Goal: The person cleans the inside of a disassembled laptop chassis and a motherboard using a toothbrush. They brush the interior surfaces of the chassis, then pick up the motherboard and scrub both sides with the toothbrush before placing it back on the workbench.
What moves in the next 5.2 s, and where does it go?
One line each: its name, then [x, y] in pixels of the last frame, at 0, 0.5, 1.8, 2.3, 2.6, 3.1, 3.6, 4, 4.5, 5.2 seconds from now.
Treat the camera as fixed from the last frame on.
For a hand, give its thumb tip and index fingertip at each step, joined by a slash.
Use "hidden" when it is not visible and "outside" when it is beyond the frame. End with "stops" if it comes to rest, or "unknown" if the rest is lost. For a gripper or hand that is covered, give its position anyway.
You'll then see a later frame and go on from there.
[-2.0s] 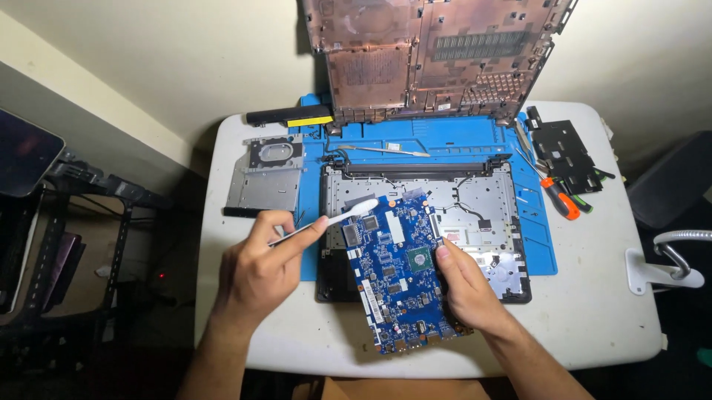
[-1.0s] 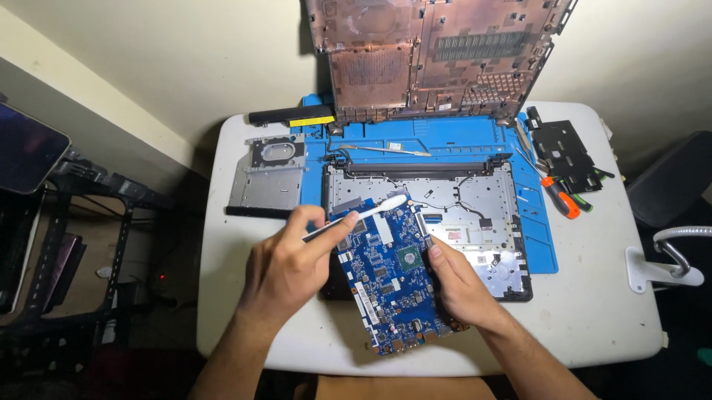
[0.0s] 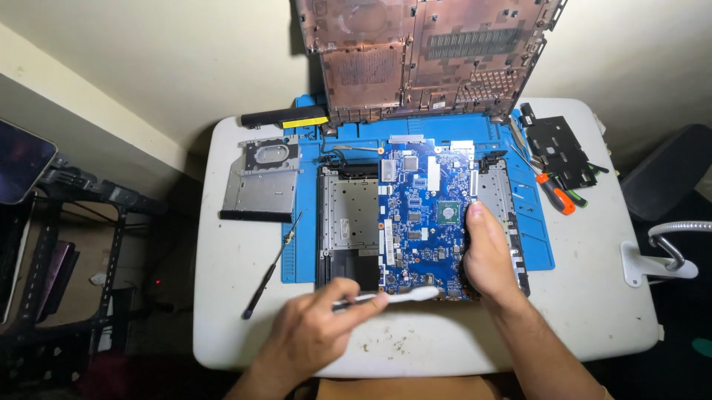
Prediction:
blue laptop motherboard: [427, 219] [441, 222] [424, 259] [429, 258] [427, 264] [428, 271] [423, 274] [438, 255] [445, 232] [456, 226]
white and black toothbrush: [385, 298] [380, 300] [350, 217] [317, 203] [335, 207] [343, 205] [368, 218] [359, 218] [391, 265] [383, 292]
left hand: [348, 300]/[384, 296] [342, 308]/[381, 298] [312, 232]/[345, 217] [282, 223]/[313, 204] [299, 221]/[330, 205] [307, 221]/[336, 203] [331, 232]/[368, 220] [312, 233]/[353, 218] [354, 269]/[390, 261] [330, 294]/[380, 287]
right hand: [475, 205]/[445, 209] [493, 212]/[469, 205] [467, 235]/[433, 239] [473, 240]/[443, 243] [472, 245]/[447, 258] [474, 251]/[444, 254] [466, 253]/[440, 262] [483, 234]/[453, 243] [494, 218]/[463, 220] [507, 213]/[475, 212]

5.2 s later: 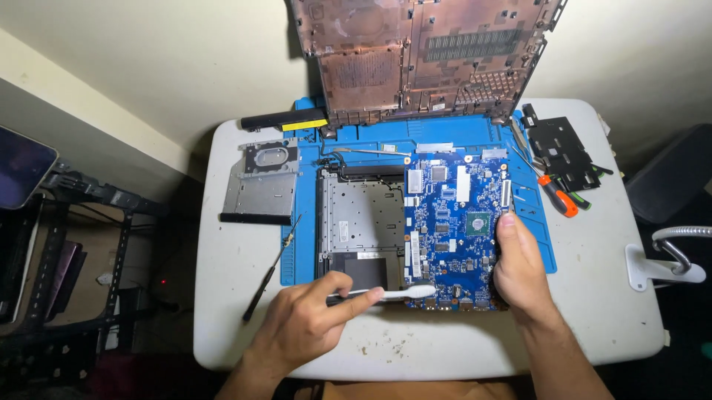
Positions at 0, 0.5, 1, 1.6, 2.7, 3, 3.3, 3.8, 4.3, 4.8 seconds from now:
blue laptop motherboard: [456, 229] [450, 229] [440, 219] [450, 211] [391, 250] [336, 259] [293, 255] [291, 251] [289, 253] [295, 258]
white and black toothbrush: [382, 294] [361, 253] [397, 303] [393, 306] [304, 327] stops
left hand: [329, 297]/[378, 290] [305, 265]/[354, 251] [354, 308]/[395, 298] [334, 313]/[390, 303] [312, 280]/[317, 262] [308, 281]/[321, 269] [268, 278]/[277, 259] [268, 270]/[257, 257] [273, 268]/[254, 260] [458, 212]/[460, 187]
right hand: [507, 216]/[475, 215] [500, 212]/[467, 222] [489, 205]/[458, 219] [501, 208]/[467, 199] [438, 233]/[414, 238] [384, 244]/[365, 263] [393, 250]/[380, 246] [427, 258]/[414, 261] [451, 227]/[451, 214] [500, 172]/[498, 148]

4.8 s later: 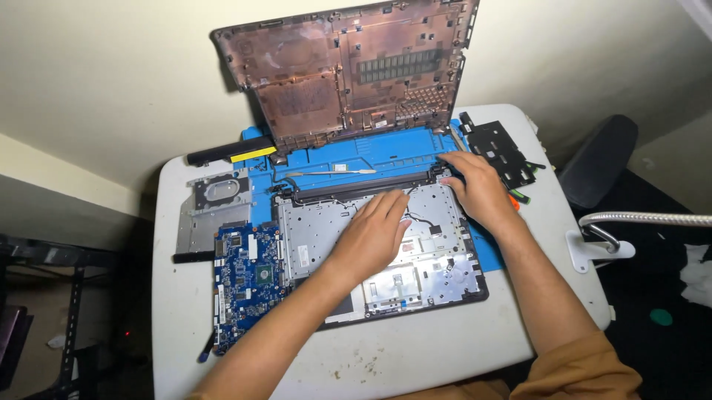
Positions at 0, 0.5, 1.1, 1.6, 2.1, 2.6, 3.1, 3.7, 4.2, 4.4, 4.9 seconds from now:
left hand: [408, 221]/[407, 197] [416, 212]/[408, 183] [414, 213]/[409, 185] [414, 214]/[409, 184] [359, 198]/[365, 179] [277, 204]/[277, 180] [280, 203]/[284, 187] [270, 208]/[285, 208] [248, 205]/[274, 198] [259, 208]/[283, 208] [194, 285]/[193, 283]
right hand: [444, 178]/[439, 156] [440, 174]/[438, 160] [441, 177]/[441, 178] [442, 198]/[441, 180] [446, 193]/[443, 175] [316, 266]/[311, 231] [309, 275]/[310, 236] [308, 278]/[311, 233] [311, 293]/[311, 239] [312, 317]/[309, 266] [308, 305]/[307, 274]

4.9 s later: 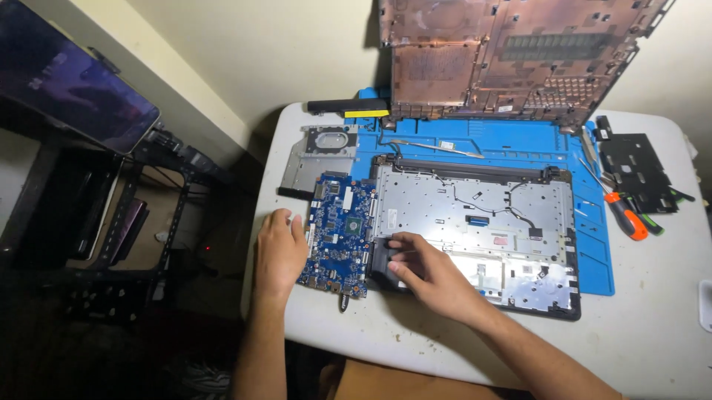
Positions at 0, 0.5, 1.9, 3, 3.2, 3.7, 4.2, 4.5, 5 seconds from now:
blue laptop motherboard: [338, 234] [341, 228] [474, 215] [537, 225] [525, 228] [531, 237] [553, 222] [560, 229] [574, 212]
white and black toothbrush: [344, 301] [344, 301] [344, 301] [338, 238] [416, 260] [461, 283] [456, 289] [452, 288] [475, 312]
left hand: [294, 217]/[291, 215] [308, 219]/[306, 205] [432, 290]/[434, 290] [331, 263]/[326, 252] [389, 281]/[400, 260] [419, 279]/[454, 278] [415, 286]/[449, 290] [415, 283]/[443, 288] [434, 312]/[465, 314]
right hand: [392, 264]/[394, 237] [379, 249]/[385, 224] [558, 223]/[504, 195] [624, 249]/[488, 191] [606, 245]/[475, 193] [604, 258]/[472, 208] [623, 261]/[487, 190] [627, 275]/[490, 192] [617, 275]/[516, 166]

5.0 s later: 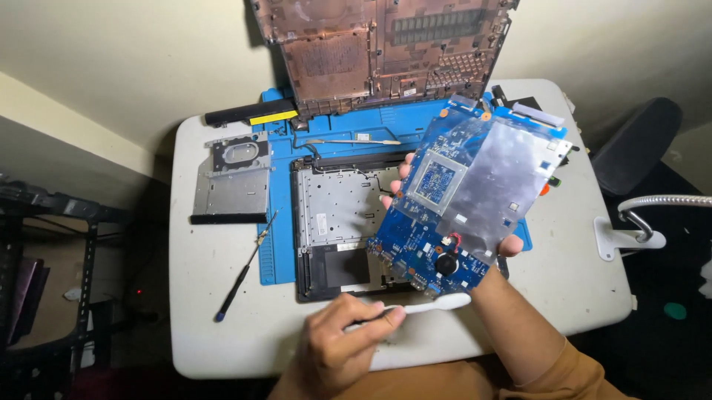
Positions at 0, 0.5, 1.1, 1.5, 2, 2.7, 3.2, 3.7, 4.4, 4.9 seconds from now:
blue laptop motherboard: [467, 200] [493, 198] [506, 196] [517, 193] [494, 207] [506, 178] [477, 195] [474, 204] [409, 275] [408, 287]
white and black toothbrush: [407, 310] [358, 282] [347, 275] [351, 282] [339, 264] [378, 309] [386, 303] [353, 289] [357, 246] [336, 213]
left hand: [371, 318]/[399, 314] [345, 297]/[353, 286] [342, 294]/[345, 282] [344, 298]/[348, 286] [336, 283]/[339, 270] [365, 323]/[377, 315] [370, 313]/[385, 306] [345, 304]/[354, 294] [321, 252]/[355, 251] [311, 221]/[336, 219]
right hand: [518, 248]/[416, 156] [532, 261]/[442, 146] [542, 263]/[455, 145] [551, 264]/[468, 140] [509, 210]/[437, 157] [542, 243]/[467, 120] [513, 264]/[431, 140] [524, 266]/[418, 151] [481, 278]/[362, 251] [476, 288]/[352, 269]

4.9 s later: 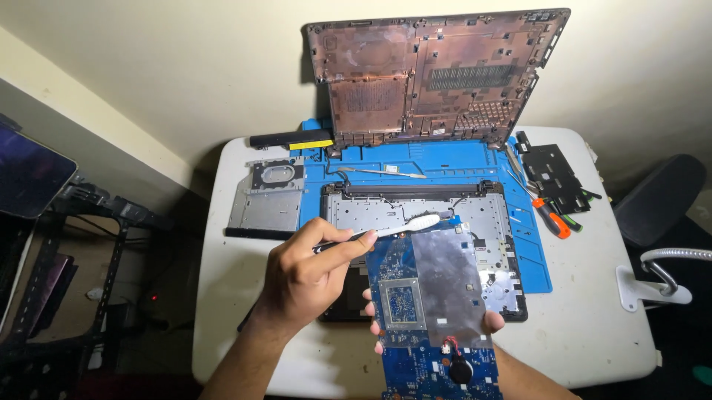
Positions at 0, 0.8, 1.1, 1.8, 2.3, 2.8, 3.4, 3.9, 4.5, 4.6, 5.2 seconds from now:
blue laptop motherboard: [432, 311] [442, 309] [421, 257] [399, 279] [388, 249] [429, 284] [441, 258] [450, 247] [435, 249] [438, 247] [434, 262]
white and black toothbrush: [377, 233] [349, 251] [325, 272] [336, 254] [327, 256] [317, 211] [378, 240] [407, 297] [437, 299] [433, 284] [435, 251]
left hand: [347, 240]/[371, 239] [331, 271]/[340, 252] [308, 288]/[315, 281] [323, 267]/[330, 257] [363, 272]/[361, 247] [363, 228]/[371, 236] [349, 250]/[375, 235] [378, 300]/[402, 297] [406, 304]/[434, 297] [408, 286]/[429, 281] [403, 256]/[432, 250]
right hand: [499, 318]/[378, 289] [465, 369]/[411, 258] [416, 315]/[457, 212] [403, 337]/[428, 228] [380, 309]/[429, 214] [507, 231]/[453, 233] [486, 224]/[409, 219] [505, 216]/[420, 204] [483, 221]/[406, 216] [495, 223]/[406, 218] [513, 277]/[426, 228]

